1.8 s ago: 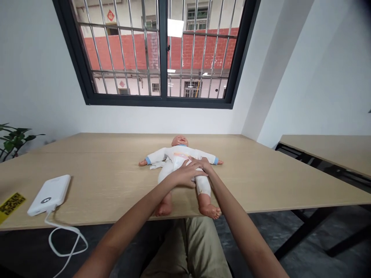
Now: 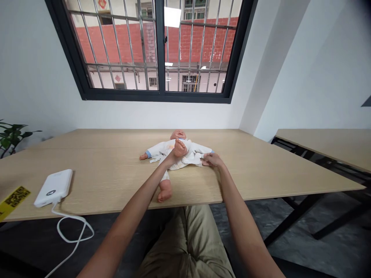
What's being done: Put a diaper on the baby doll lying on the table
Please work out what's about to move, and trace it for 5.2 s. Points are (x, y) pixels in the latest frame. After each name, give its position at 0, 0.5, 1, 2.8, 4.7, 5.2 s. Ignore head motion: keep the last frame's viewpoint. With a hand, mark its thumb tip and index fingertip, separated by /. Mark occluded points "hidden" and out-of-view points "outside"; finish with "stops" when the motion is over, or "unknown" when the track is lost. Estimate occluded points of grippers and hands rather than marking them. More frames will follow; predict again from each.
white diaper: (187, 159) (179, 158) (180, 159) (181, 160) (176, 160) (175, 160)
right hand: (202, 157)/(204, 156) (201, 149)/(203, 146) (192, 146)/(197, 145) (191, 144)/(186, 149) (172, 154)/(167, 152) (172, 155)/(167, 154)

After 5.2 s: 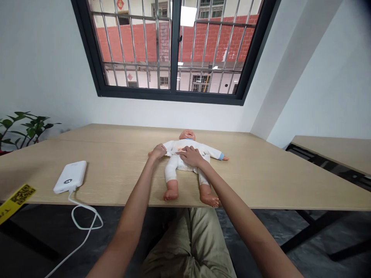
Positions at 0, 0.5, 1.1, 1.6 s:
left hand: (171, 150)/(169, 149) (186, 149)/(182, 147) (183, 146)/(181, 145) (181, 148)/(181, 146)
right hand: (181, 155)/(175, 153) (183, 156)/(180, 155) (184, 149)/(186, 152) (186, 148)/(187, 151)

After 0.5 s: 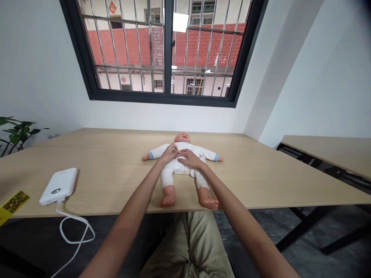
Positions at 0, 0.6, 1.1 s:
right hand: (179, 160)/(176, 158) (179, 152)/(182, 156) (182, 151)/(183, 154)

